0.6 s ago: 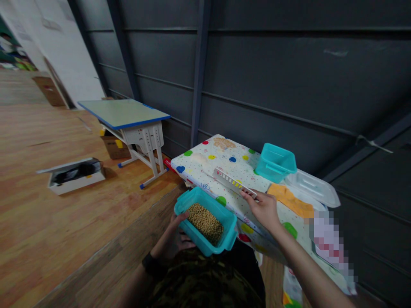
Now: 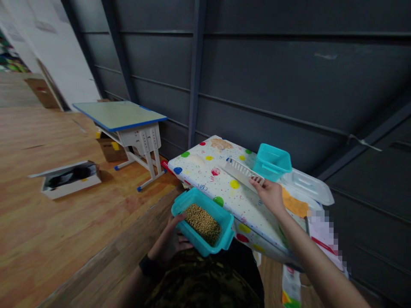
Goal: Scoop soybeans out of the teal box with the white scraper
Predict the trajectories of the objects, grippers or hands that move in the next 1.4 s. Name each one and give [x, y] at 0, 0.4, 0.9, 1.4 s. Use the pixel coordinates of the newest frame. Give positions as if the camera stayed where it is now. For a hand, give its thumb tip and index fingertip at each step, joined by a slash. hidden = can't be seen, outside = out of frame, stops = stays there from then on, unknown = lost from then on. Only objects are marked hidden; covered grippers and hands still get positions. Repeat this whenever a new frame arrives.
white slotted scraper: [242, 174] [241, 177] [241, 179] [240, 183]

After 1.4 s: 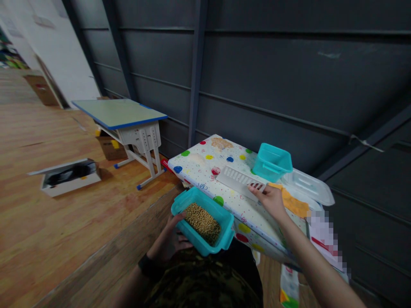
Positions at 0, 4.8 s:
white slotted scraper: [240, 182] [239, 170]
right hand: [250, 184]/[253, 196] [244, 172]/[247, 173]

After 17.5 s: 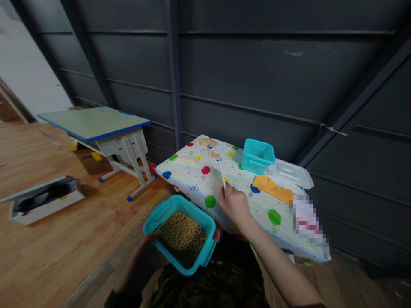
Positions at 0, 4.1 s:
white slotted scraper: [222, 179] [232, 180]
right hand: [224, 190]/[224, 185] [242, 187]/[241, 194]

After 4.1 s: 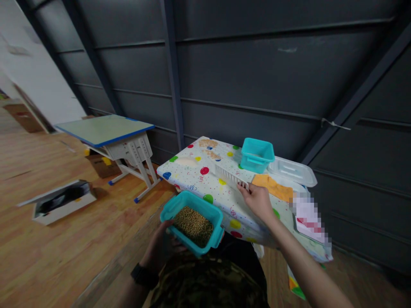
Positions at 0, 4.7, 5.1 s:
teal box with soybeans: [192, 222] [188, 238] hidden
white slotted scraper: [230, 179] [215, 158] [213, 160]
left hand: [175, 222]/[176, 221] [169, 229]/[173, 229] unknown
right hand: [240, 186]/[239, 193] [222, 163]/[217, 160] [222, 164]/[216, 162]

